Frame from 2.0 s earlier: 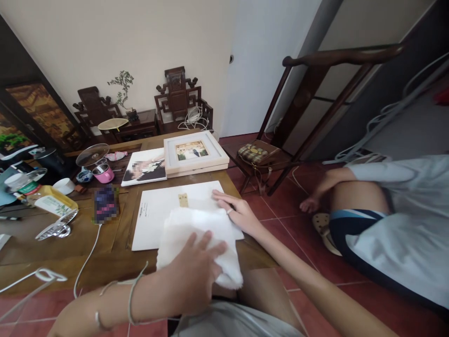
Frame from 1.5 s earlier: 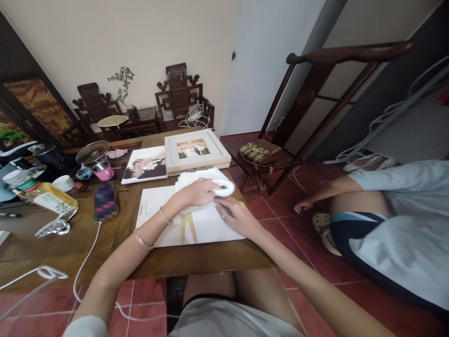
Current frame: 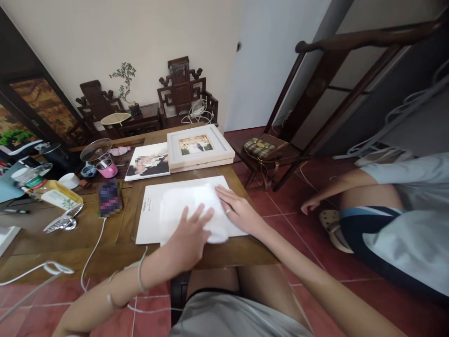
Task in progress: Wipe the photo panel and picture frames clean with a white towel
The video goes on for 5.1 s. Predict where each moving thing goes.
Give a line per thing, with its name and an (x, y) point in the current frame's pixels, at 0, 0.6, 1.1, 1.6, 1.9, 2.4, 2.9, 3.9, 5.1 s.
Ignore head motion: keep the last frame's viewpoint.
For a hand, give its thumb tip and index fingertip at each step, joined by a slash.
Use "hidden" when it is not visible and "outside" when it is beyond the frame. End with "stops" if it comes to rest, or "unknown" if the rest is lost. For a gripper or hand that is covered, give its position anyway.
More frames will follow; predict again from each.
white fluffy towel: (192, 213) (182, 186) (196, 234) (162, 187) (154, 236) (157, 194) (154, 238) (146, 245) (152, 194)
left hand: (199, 240)/(208, 239) (190, 203)/(202, 203) (197, 263)/(211, 265) (165, 202)/(176, 203) (149, 264)/(167, 269) (160, 212)/(174, 211) (147, 269)/(165, 278) (140, 272)/(152, 286) (154, 213)/(167, 214)

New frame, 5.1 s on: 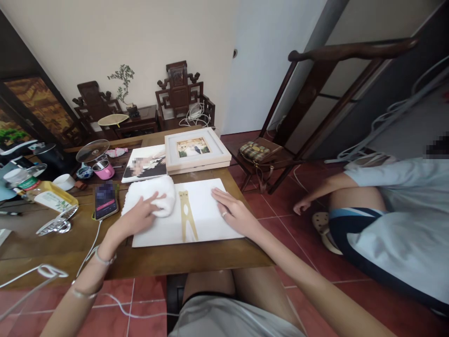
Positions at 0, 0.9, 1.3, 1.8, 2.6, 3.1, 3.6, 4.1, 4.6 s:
white fluffy towel: (149, 197) (158, 192) (166, 234) (168, 187) (186, 210) (194, 231) (190, 193) (196, 242) (202, 188)
left hand: (151, 215)/(164, 216) (160, 209)/(175, 208) (161, 257)/(182, 268) (175, 193)/(183, 191) (191, 231)/(205, 228) (210, 252)/(212, 251) (202, 213)/(211, 207) (205, 273)/(212, 271) (217, 197)/(221, 195)

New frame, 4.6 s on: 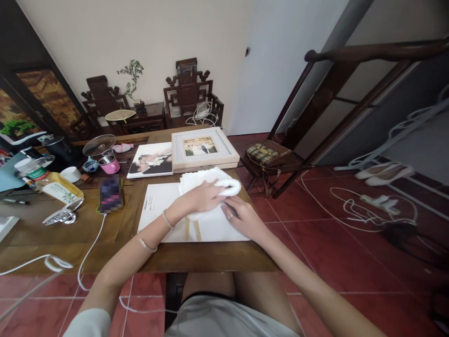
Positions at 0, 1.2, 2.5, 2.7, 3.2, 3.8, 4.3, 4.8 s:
white fluffy towel: (208, 187) (190, 193) (192, 207) (186, 184) (158, 209) (159, 186) (154, 237) (150, 186)
left hand: (223, 197)/(227, 196) (198, 215)/(204, 216) (197, 229)/(207, 228) (190, 198)/(200, 201) (154, 232)/(171, 234) (158, 202)/(173, 202) (146, 268)/(159, 278) (150, 201)/(166, 199)

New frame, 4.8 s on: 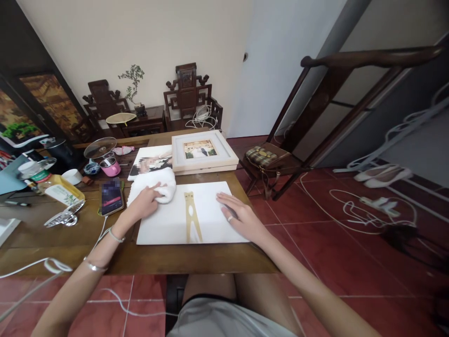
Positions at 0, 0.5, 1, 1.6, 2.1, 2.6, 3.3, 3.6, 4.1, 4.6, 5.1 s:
white fluffy towel: (152, 188) (144, 243) (153, 191) (161, 215) (161, 224) (169, 189) (195, 240) (190, 201) (197, 229) (191, 189) (199, 222)
left hand: (151, 203)/(167, 201) (132, 274)/(147, 285) (156, 209)/(169, 208) (158, 234)/(173, 238) (157, 251)/(172, 255) (173, 199)/(183, 202) (205, 271)/(207, 269) (193, 220)/(205, 219) (213, 253)/(214, 247) (201, 205)/(206, 201) (215, 246)/(213, 242)

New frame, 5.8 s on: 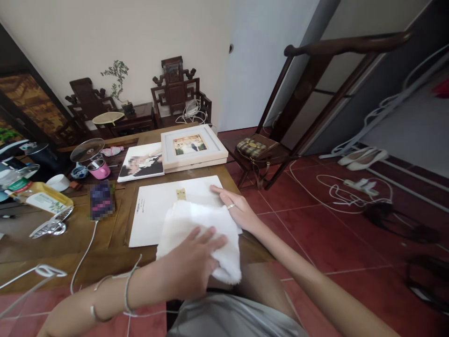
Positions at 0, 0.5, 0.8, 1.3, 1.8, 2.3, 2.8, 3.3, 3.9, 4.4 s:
white fluffy towel: (200, 240) (195, 182) (185, 183) (192, 237) (185, 205) (180, 194) (153, 196) (152, 221) (139, 234) (141, 203)
left hand: (208, 270)/(210, 271) (205, 193)/(212, 193) (198, 193)/(203, 191) (208, 269)/(209, 259) (192, 231)/(199, 228) (186, 211)/(198, 209) (158, 214)/(168, 215) (148, 243)/(162, 250) (140, 256)/(148, 268) (142, 219)/(152, 221)
right hand: (220, 194)/(209, 189) (214, 203)/(203, 197) stops

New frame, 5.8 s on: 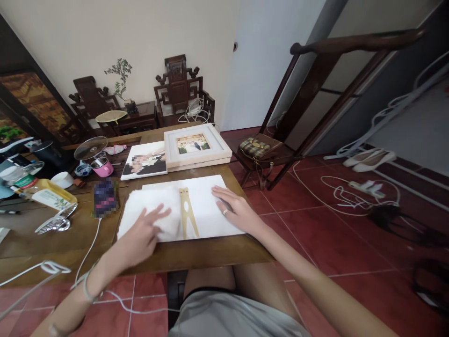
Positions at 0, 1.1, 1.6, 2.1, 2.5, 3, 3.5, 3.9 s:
white fluffy towel: (150, 214) (151, 230) (172, 184) (185, 220) (182, 188) (193, 220) (194, 212) (191, 228)
left hand: (150, 237)/(161, 244) (149, 257)/(168, 259) (181, 194)/(190, 195) (195, 247)/(201, 244) (190, 204)/(198, 203) (210, 242)/(216, 231) (201, 239)/(209, 240) (185, 255)/(200, 263)
right hand: (217, 203)/(207, 194) (217, 202)/(207, 194) (217, 203)/(207, 194) (217, 202)/(208, 193) (217, 203)/(207, 194) (220, 204)/(206, 193) (223, 195)/(212, 187) (220, 197)/(209, 189)

